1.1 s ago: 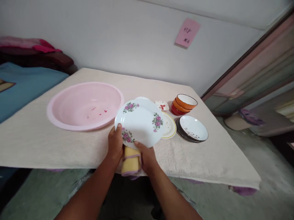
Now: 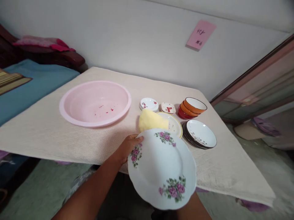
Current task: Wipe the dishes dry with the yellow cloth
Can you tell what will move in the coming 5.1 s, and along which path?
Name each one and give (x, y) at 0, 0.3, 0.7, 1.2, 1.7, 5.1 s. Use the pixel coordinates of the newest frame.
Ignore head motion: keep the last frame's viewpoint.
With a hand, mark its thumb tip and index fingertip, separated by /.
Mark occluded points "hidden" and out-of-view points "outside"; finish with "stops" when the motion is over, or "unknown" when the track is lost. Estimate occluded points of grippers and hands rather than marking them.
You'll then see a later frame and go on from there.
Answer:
white plate with purple flowers: (162, 168) (154, 145) (143, 127) (154, 135) (145, 124) (150, 152)
yellow cloth with lilac trim: (168, 127) (175, 119) (169, 136) (179, 136) (138, 159) (172, 121)
left hand: (145, 138)/(148, 140) (136, 128)/(138, 130) (125, 125)/(127, 125) (134, 126)/(138, 126) (130, 126)/(132, 123) (136, 134)/(138, 135)

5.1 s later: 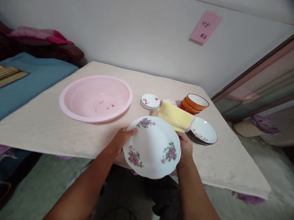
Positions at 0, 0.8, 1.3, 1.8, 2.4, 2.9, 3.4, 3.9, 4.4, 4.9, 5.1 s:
white plate with purple flowers: (151, 147) (151, 138) (149, 126) (145, 128) (142, 122) (147, 134) (147, 136) (141, 126) (150, 131) (143, 125) (141, 125)
yellow cloth with lilac trim: (174, 117) (166, 127) (136, 133) (159, 134) (142, 130) (168, 122) (169, 131) (187, 147) (186, 165) (192, 171) (182, 165)
left hand: (138, 130)/(140, 130) (139, 125)/(145, 127) (130, 121)/(135, 124) (127, 117)/(133, 119) (123, 117)/(130, 118) (131, 120)/(137, 122) (135, 123)/(136, 126) (131, 123)/(130, 120) (136, 126)/(136, 124) (130, 124)/(130, 121) (131, 123)/(130, 120)
right hand: (178, 128)/(174, 124) (166, 125)/(165, 119) (142, 148)/(133, 143) (165, 136)/(161, 135) (152, 142)/(151, 129) (172, 130)/(173, 124) (173, 131)/(171, 125) (193, 136)/(186, 131) (187, 152)/(180, 152) (202, 156)/(186, 150) (188, 156)/(185, 154)

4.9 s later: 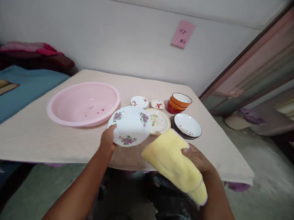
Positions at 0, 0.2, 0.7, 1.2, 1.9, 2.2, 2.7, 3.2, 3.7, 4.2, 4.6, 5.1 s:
white plate with purple flowers: (130, 126) (128, 126) (130, 125) (131, 124) (135, 123) (147, 125) (156, 124) (156, 123) stops
yellow cloth with lilac trim: (175, 164) (169, 160) (171, 151) (175, 151) (176, 155) stops
left hand: (117, 125)/(117, 123) (118, 125)/(117, 122) (120, 124)/(119, 121) (121, 124)/(119, 120) (122, 122)/(122, 120) (134, 122)/(136, 121) (144, 122)/(143, 129) (147, 124)/(144, 127) (145, 124)/(142, 126) (143, 124)/(142, 130) (125, 117)/(133, 130) (125, 129)/(125, 122)
right hand: (179, 147)/(168, 144) (171, 150)/(170, 149) (182, 145)/(179, 143) (177, 143)/(173, 137) (171, 133)/(170, 129) (159, 129)/(163, 124) (167, 128)/(168, 126) (167, 131)/(170, 126) (168, 128)/(172, 125) (159, 144)/(159, 141) (163, 130)/(157, 137) (131, 135)/(136, 123)

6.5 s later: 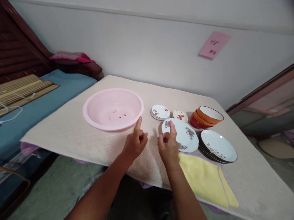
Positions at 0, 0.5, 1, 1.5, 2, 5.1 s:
white plate with purple flowers: (180, 135) (180, 135) (180, 135) (180, 135) (180, 135) (171, 138)
left hand: (146, 135)/(139, 118) (145, 134)/(138, 117) (151, 135)/(146, 119) (155, 141)/(150, 146) (161, 138)/(160, 137) (148, 134)/(149, 137)
right hand: (161, 136)/(171, 122) (160, 135)/(169, 121) (162, 139)/(165, 124) (165, 148)/(160, 143) (205, 143)/(197, 146) (182, 137)/(180, 141)

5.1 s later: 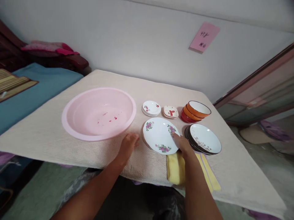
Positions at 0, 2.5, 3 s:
white plate with purple flowers: (161, 135) (107, 116) (103, 115)
left hand: (137, 133)/(139, 136) (99, 116)/(100, 114) (87, 108)/(88, 104)
right hand: (171, 133)/(171, 137) (116, 109)/(119, 110) (120, 106)/(119, 103)

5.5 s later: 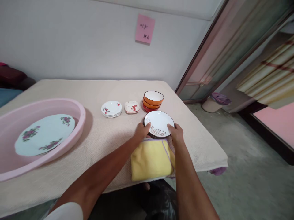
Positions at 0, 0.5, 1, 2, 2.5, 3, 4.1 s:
stack of dark-rimmed white plates: (159, 124) (144, 125) (51, 118) (46, 130) (44, 130) (40, 131) (29, 131)
left hand: (151, 122)/(148, 125) (130, 126)/(126, 127) (19, 125)/(34, 126) (26, 132)/(37, 140) (27, 133)/(35, 143) (25, 132)/(30, 143) (106, 144)/(106, 148)

